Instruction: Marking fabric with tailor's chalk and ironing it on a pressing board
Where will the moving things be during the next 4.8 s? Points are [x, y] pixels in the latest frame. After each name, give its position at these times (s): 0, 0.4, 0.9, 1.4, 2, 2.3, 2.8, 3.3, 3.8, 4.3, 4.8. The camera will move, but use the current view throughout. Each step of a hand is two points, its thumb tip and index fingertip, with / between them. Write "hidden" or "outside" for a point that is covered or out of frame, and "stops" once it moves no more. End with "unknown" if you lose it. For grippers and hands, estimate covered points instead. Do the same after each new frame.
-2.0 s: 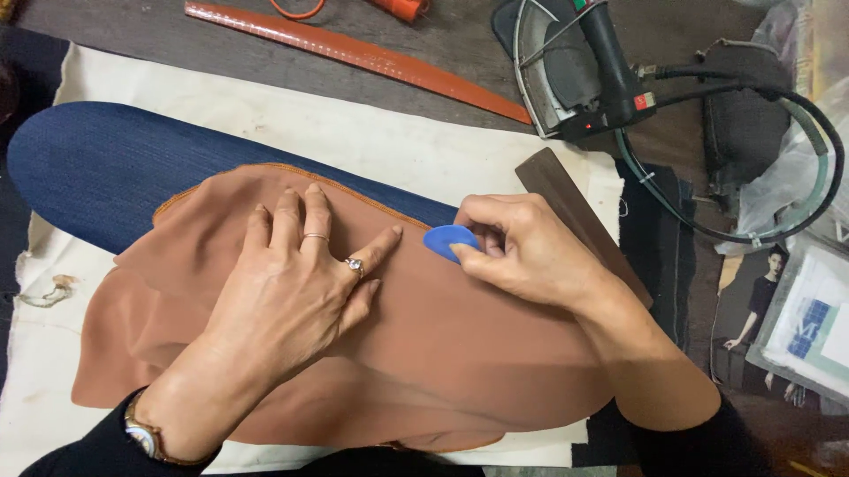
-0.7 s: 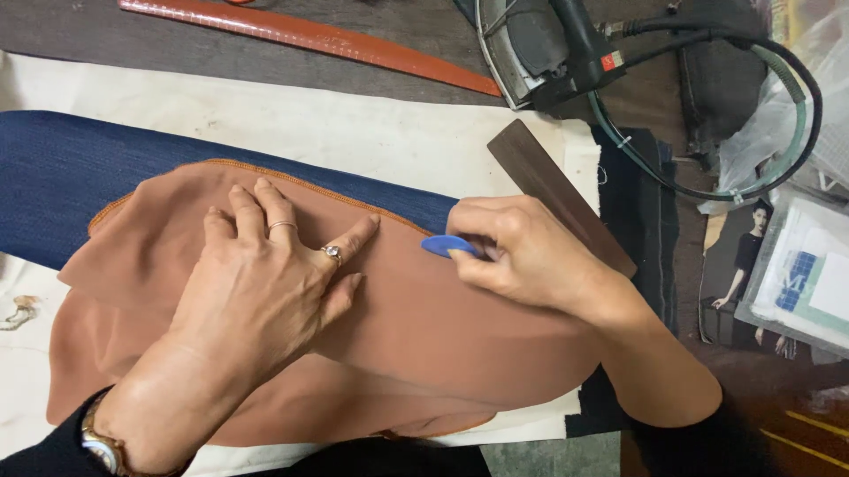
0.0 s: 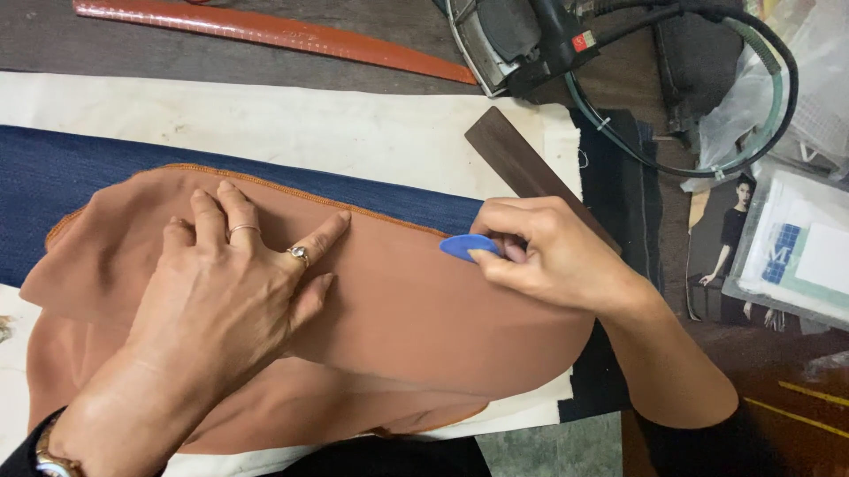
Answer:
blue tailor's chalk: [468, 246] [462, 250] [517, 257] [499, 258] [571, 266] [537, 268] [533, 274] [606, 286] [568, 282] [565, 286] [632, 266]
left hand: [326, 274]/[342, 213] [325, 278]/[340, 212] [318, 284]/[331, 212] [312, 286]/[328, 213] [311, 286]/[328, 212] [313, 288]/[327, 213] [311, 290]/[325, 215] [309, 290]/[323, 214] stops
right hand: [475, 252]/[488, 257] [478, 253]/[492, 263] [522, 262]/[533, 268] [514, 263]/[514, 267] [575, 270]/[585, 278] [544, 275]/[551, 281] [543, 279]/[549, 285] [602, 294]/[609, 298] [573, 289]/[581, 294] [581, 289]/[597, 302] [634, 273]/[638, 271]

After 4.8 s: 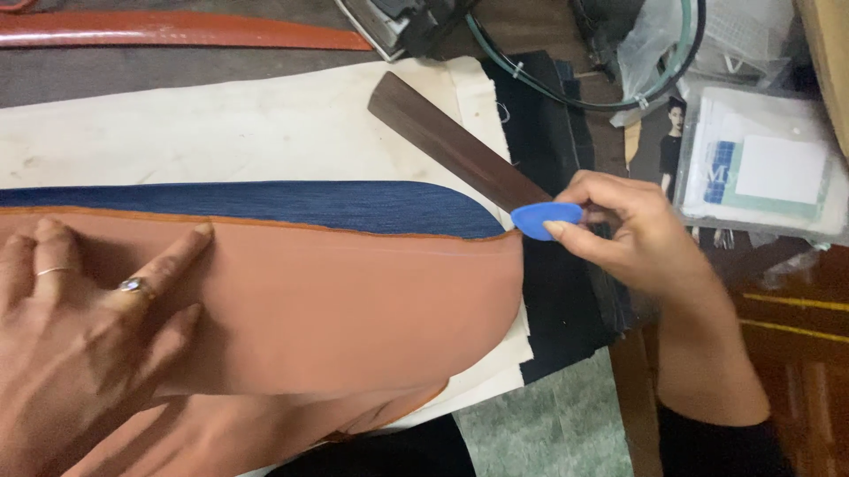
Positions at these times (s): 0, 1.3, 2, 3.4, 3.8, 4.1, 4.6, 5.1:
blue tailor's chalk: [545, 220] [369, 281] [509, 218] hidden [533, 228] [540, 238] [627, 328] [538, 235]
salmon-brown garment with gold lace: [241, 337] [271, 391] [282, 391] [395, 431] [337, 337] [325, 342] [322, 427] [348, 353]
left hand: [196, 317]/[198, 226] [127, 407]/[107, 384] [45, 442]/[52, 412] outside [168, 214]/[132, 238] [177, 222]/[158, 193] [34, 464]/outside [152, 240]/[139, 257]
right hand: [548, 227]/[552, 224] [366, 299]/[375, 279] [523, 233]/[520, 217] [633, 271]/[633, 254] [535, 230]/[548, 235] [544, 238]/[549, 238] [629, 323]/[622, 319] [544, 239]/[548, 243]

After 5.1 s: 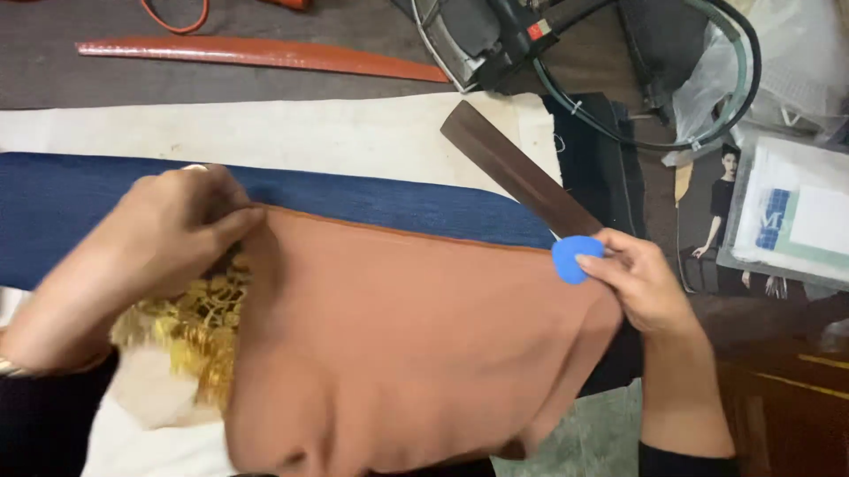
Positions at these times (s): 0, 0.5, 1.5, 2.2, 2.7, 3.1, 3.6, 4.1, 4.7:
blue tailor's chalk: [577, 258] [441, 228] [296, 202] [275, 190] [242, 204] [245, 211] [293, 208] [292, 216] [337, 217]
salmon-brown garment with gold lace: [391, 344] [372, 330] [351, 330] stops
left hand: [255, 221]/[241, 234] [272, 220]/[271, 218] [132, 266]/[112, 269] [241, 288]/[244, 242] [249, 281]/[247, 230] [259, 280]/[247, 226] [256, 278]/[253, 222] [264, 277]/[261, 220] [278, 279]/[295, 219]
right hand: [582, 262]/[586, 267] [448, 236]/[458, 229] [300, 204]/[308, 204] [279, 194]/[292, 192] [252, 205]/[261, 206] [251, 213]/[270, 206] [305, 210]/[314, 213] [299, 216]/[317, 216] [344, 220]/[354, 224]

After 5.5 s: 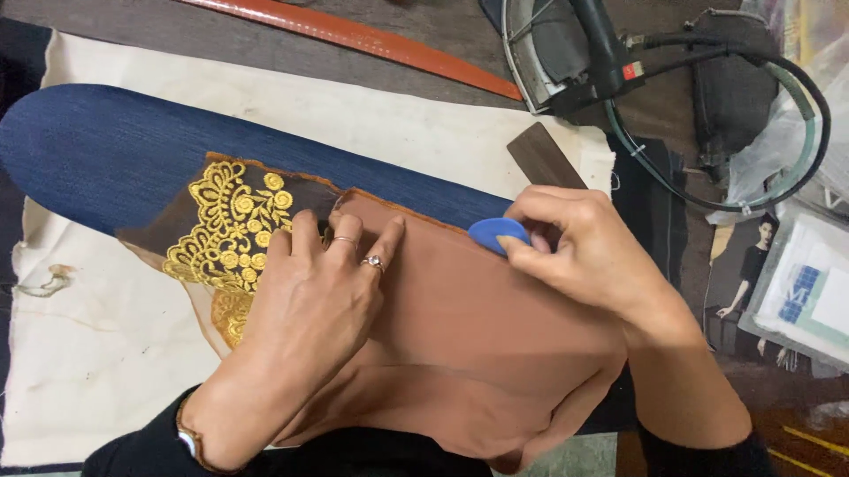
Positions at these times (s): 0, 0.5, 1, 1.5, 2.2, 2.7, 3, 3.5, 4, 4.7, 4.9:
blue tailor's chalk: [499, 235] [469, 234] [546, 253] [515, 251] [586, 267] [551, 270] [557, 280] [595, 283] [577, 286] [618, 299] [614, 298]
left hand: [366, 275]/[397, 216] [391, 283]/[422, 230] [400, 293]/[433, 232] [416, 298]/[446, 233] [401, 286]/[442, 235] [400, 287]/[440, 235] [391, 283]/[439, 235] [390, 282]/[439, 235] [384, 283]/[434, 235] [387, 292]/[434, 233] [388, 294]/[433, 233]
right hand: [503, 240]/[514, 246] [475, 238]/[484, 245] [548, 258]/[557, 265] [514, 254]/[531, 264] [582, 271]/[590, 278] [542, 272]/[547, 276] [558, 283]/[566, 292] [587, 285]/[590, 291] [572, 287]/[575, 293] [608, 302]/[612, 307] [604, 301]/[607, 304]

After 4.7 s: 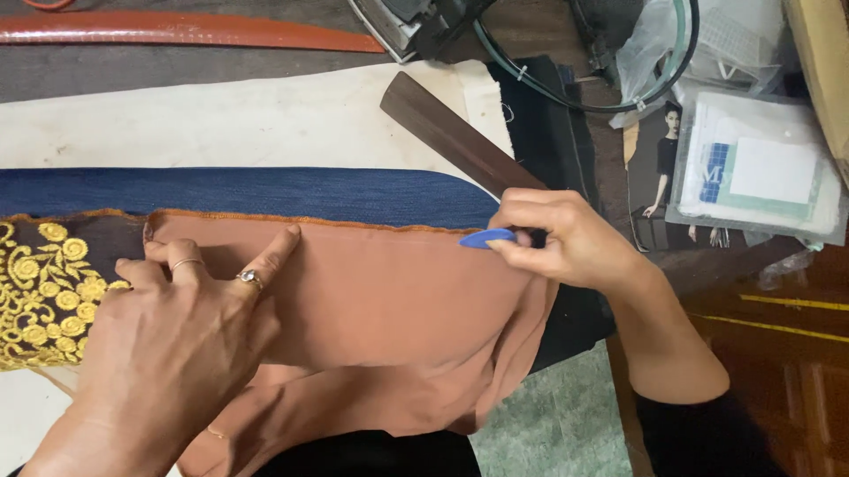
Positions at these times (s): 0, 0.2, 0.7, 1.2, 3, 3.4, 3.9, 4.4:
blue tailor's chalk: [487, 238] [484, 238] [514, 240] [571, 169] [554, 165] stops
salmon-brown garment with gold lace: [292, 337] [292, 337] [292, 337] [292, 337] [242, 340] [254, 343] [249, 394] [204, 348]
left hand: [255, 302]/[288, 225] [260, 303]/[289, 225] [250, 302]/[289, 224] [235, 285]/[237, 226] [26, 214]/[17, 170] [101, 261]/[115, 245] unknown
right hand: [490, 242]/[496, 246] [487, 242]/[492, 245] [517, 245]/[532, 250] [573, 169]/[579, 176] [556, 264]/[517, 227] [546, 274]/[542, 265] [570, 349]/[564, 347] [500, 231]/[500, 236]

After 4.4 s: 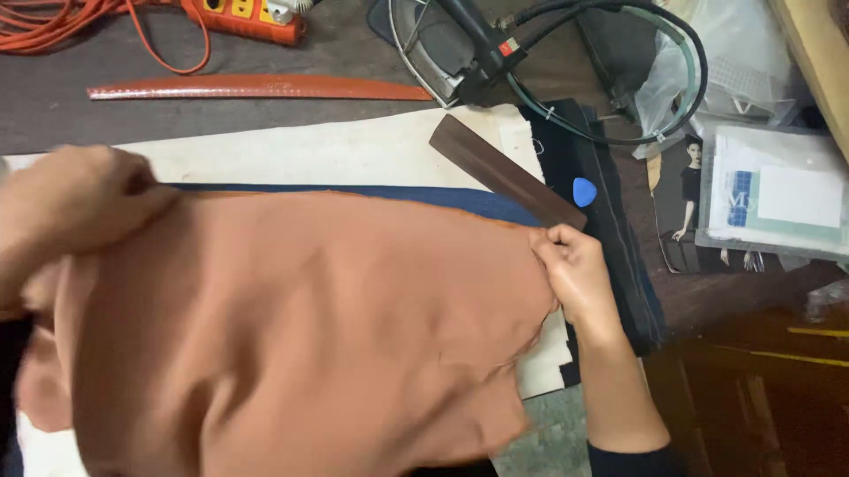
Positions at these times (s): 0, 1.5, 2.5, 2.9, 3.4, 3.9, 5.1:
salmon-brown garment with gold lace: [292, 331] [328, 334] [313, 312] [313, 312] [313, 312] [313, 312] [286, 346]
steam iron with black handle: [455, 46] [455, 46] [455, 46] [451, 35] [475, 31] [597, 203] [470, 249]
left hand: [106, 203]/[104, 178] [393, 253]/[397, 248] [414, 291]/[414, 241] [409, 277]/[416, 245] [410, 291]/[411, 247] [395, 282]/[403, 249] [234, 279]/[210, 287]
right hand: [538, 241]/[538, 246] [525, 251]/[535, 259] [517, 238]/[507, 187] [476, 19]/[484, 9] outside/[485, 14] [650, 187]/[646, 189] [491, 252]/[516, 225]

